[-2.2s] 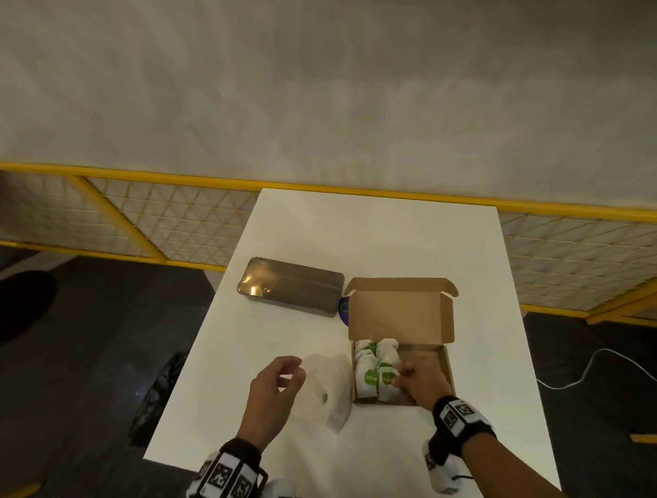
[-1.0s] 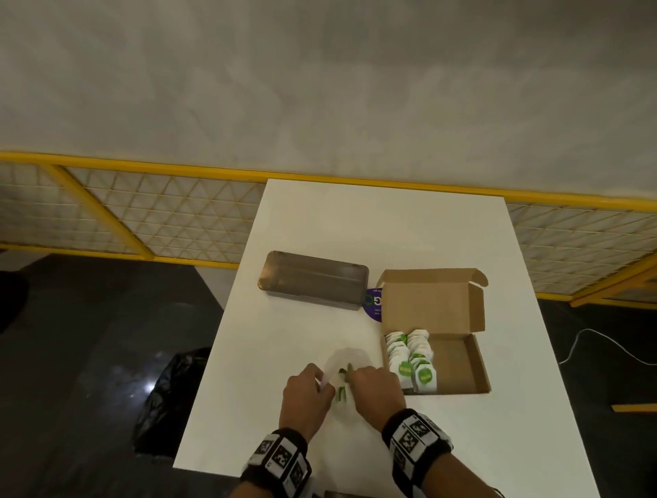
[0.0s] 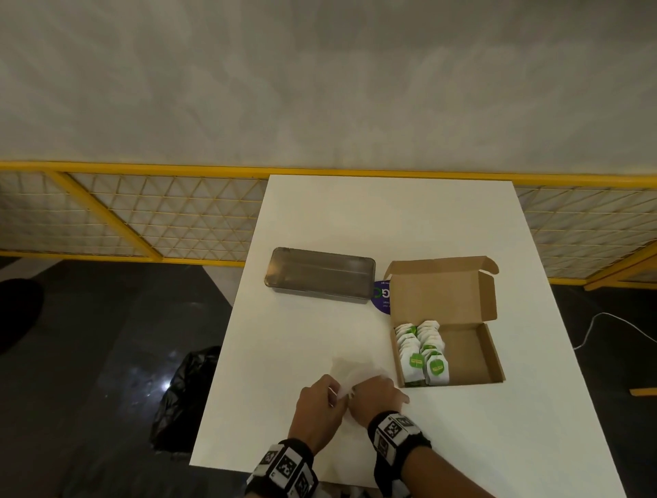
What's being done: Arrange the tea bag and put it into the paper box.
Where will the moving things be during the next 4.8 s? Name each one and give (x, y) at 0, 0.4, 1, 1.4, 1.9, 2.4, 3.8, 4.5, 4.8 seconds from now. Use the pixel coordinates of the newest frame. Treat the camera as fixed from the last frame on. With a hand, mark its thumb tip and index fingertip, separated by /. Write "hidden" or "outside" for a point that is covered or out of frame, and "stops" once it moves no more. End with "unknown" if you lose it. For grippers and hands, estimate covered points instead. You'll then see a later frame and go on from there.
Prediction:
translucent plastic bag: (355, 374) (346, 365) (371, 348) stops
white tea bag with green tag: hidden (349, 377) (380, 359) (405, 351) (467, 341) (481, 331) (449, 324) (463, 324) (463, 324)
white tea bag with green tag: hidden hidden (359, 367) (389, 357) (407, 347) (398, 351) (404, 359) (450, 327) (429, 312)
white tea bag with green tag: hidden hidden hidden hidden hidden hidden hidden (433, 331) (419, 332)
left hand: (351, 392)/(343, 397) (335, 378)/(329, 376) (366, 363)/(352, 346) (409, 366)/(400, 356) (411, 351)/(409, 345) (399, 356)/(396, 351) (406, 367)/(404, 364) (435, 327)/(439, 322) (424, 326)/(424, 319)
right hand: (358, 395)/(367, 388) (354, 370)/(354, 375) (382, 362)/(390, 381) (403, 356)/(404, 356) (466, 338)/(468, 344) (486, 326)/(483, 332) (454, 323)/(462, 322) (441, 367)/(440, 361) (457, 357)/(454, 355)

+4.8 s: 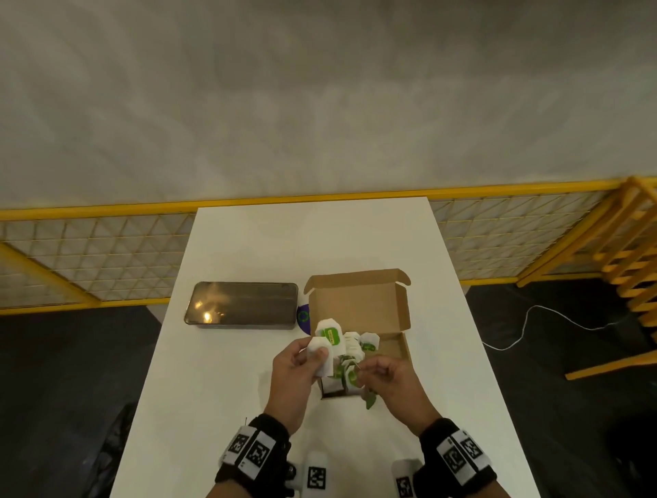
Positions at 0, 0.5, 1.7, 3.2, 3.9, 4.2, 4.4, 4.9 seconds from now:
white tea bag with green tag: (330, 334) (321, 329) (371, 347) (370, 342) stops
white tea bag with green tag: (319, 355) (312, 351) (317, 372) (323, 370) (321, 373) (323, 371) (328, 362) (322, 353)
left hand: (323, 349)/(325, 341) (315, 347)/(312, 336) (319, 373)/(321, 357) (323, 372)/(326, 355) (320, 373)/(322, 359) (323, 371)/(325, 358) (326, 358)/(329, 350) (314, 350)/(317, 344)
right hand: (361, 374)/(355, 373) (340, 398)/(337, 395) (376, 339)/(378, 340) (373, 358)/(380, 365) (376, 339)/(376, 343) (386, 344)/(383, 345) (362, 360)/(356, 347) (331, 388)/(326, 387)

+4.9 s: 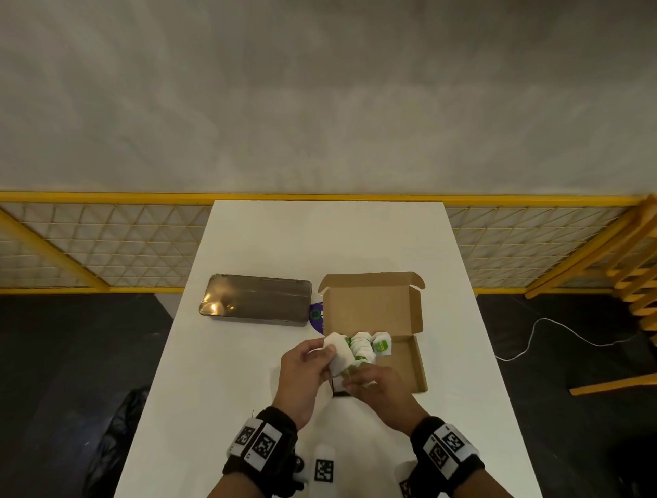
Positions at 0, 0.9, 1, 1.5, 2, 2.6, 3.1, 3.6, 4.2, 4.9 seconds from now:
translucent plastic bag: (277, 384) (277, 384) (277, 384) (277, 384) (277, 384) (277, 384) (300, 375) (271, 354) (272, 376) (293, 393)
white tea bag with green tag: (339, 352) (343, 391) (342, 392) (343, 372) (353, 378) (382, 346) stops
left hand: (331, 348)/(333, 343) (344, 382)/(341, 373) (343, 381)/(340, 374) (331, 369)/(341, 367) (346, 368)/(349, 365) (333, 384)/(335, 378) (302, 382)/(299, 378) (263, 366)/(251, 352) (251, 381)/(253, 380) (283, 408)/(286, 404)
right hand: (345, 387)/(341, 386) (350, 368)/(353, 346) (349, 368)/(348, 357) (347, 385)/(336, 378) (354, 376)/(357, 378) (386, 347)/(388, 349) (393, 345)/(394, 344) (302, 367)/(293, 356) (277, 377)/(271, 374) (282, 403)/(287, 396)

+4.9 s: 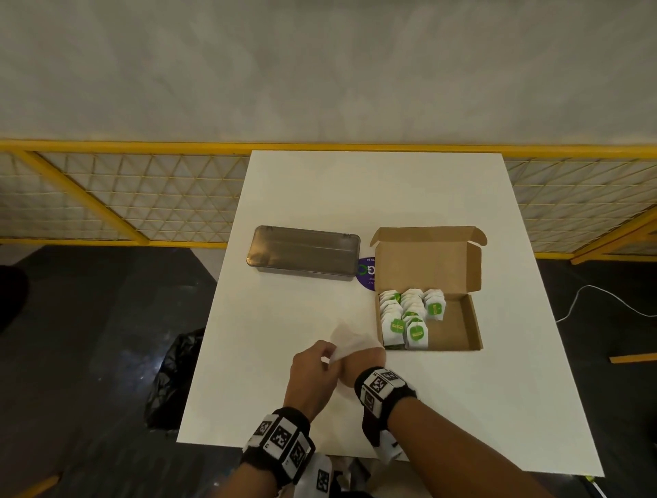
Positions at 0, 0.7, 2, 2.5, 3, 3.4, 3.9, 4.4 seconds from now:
translucent plastic bag: (352, 343) (353, 341) (325, 327) stops
white tea bag with green tag: hidden hidden (385, 352) (416, 348) (418, 357) (428, 354) (438, 313) (437, 306)
white tea bag with green tag: hidden hidden (367, 340) (352, 334) (360, 340) (360, 340) (360, 340) (365, 337)
left hand: (339, 357)/(341, 353) (348, 361)/(344, 352) (377, 345)/(371, 333) (359, 341)/(350, 326) (415, 351)/(417, 360) (424, 344)/(425, 350) (385, 360)/(385, 358) (362, 344)/(363, 329)
right hand: (334, 352)/(338, 346) (335, 345)/(341, 340) (384, 350)/(387, 341) (421, 349)/(422, 338) (422, 354)/(422, 337) (431, 349)/(431, 347) (438, 308)/(439, 309) (445, 312)/(443, 315)

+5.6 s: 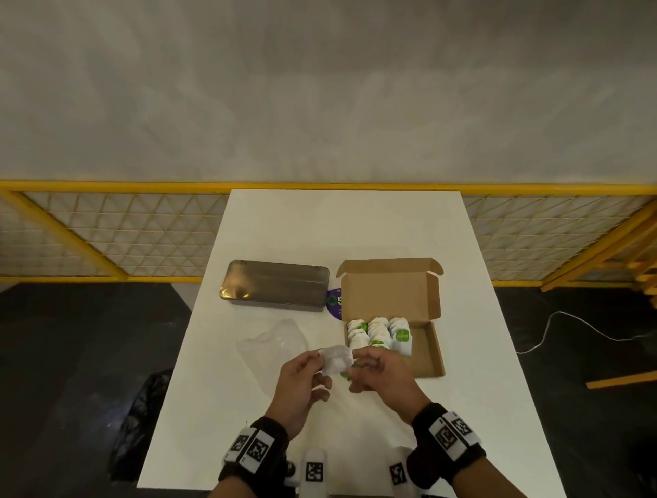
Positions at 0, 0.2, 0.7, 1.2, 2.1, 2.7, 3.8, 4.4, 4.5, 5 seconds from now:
translucent plastic bag: (271, 351) (271, 351) (271, 351) (271, 351) (271, 351) (271, 351) (303, 357) (309, 354) (312, 356) (331, 356)
white tea bag with green tag: (336, 359) (339, 364) (345, 362) (357, 358) (393, 357) (403, 342) stops
left hand: (320, 359)/(335, 358) (323, 363)/(337, 360) (324, 362)/(334, 354) (360, 377)/(352, 355) (383, 362)/(382, 357) (383, 399)/(375, 372) (278, 348)/(281, 343) (306, 351)/(293, 333) (300, 344)/(296, 338) (340, 377)/(327, 328)
right hand: (347, 373)/(347, 359) (356, 376)/(355, 363) (367, 360)/(364, 356) (364, 354)/(369, 340) (394, 353)/(398, 356) (408, 341)/(408, 347) (324, 338)/(338, 335) (335, 343)/(327, 334) (338, 342)/(328, 332) (344, 348)/(333, 343)

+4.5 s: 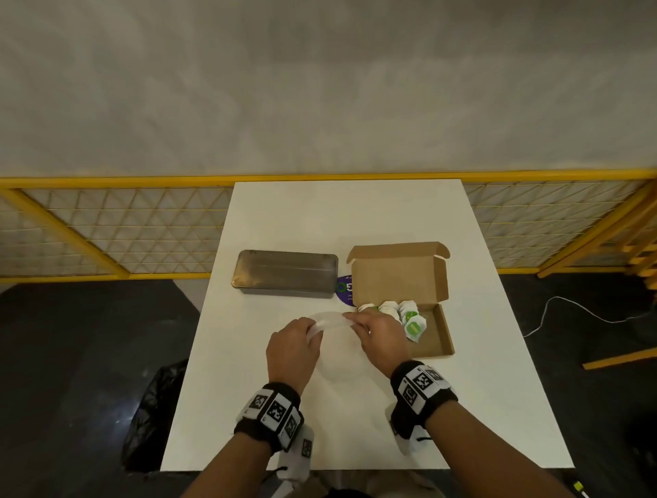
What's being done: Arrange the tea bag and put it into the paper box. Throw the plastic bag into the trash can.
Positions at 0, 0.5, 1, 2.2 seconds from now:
translucent plastic bag: (332, 335) (350, 335) (350, 353) (362, 363)
left hand: (317, 326)/(313, 320) (358, 355)/(343, 310) (358, 342)/(350, 331) (370, 375)/(367, 338)
right hand: (353, 323)/(343, 314) (360, 329)/(349, 325) (357, 336)/(352, 349) (372, 324)/(343, 348)

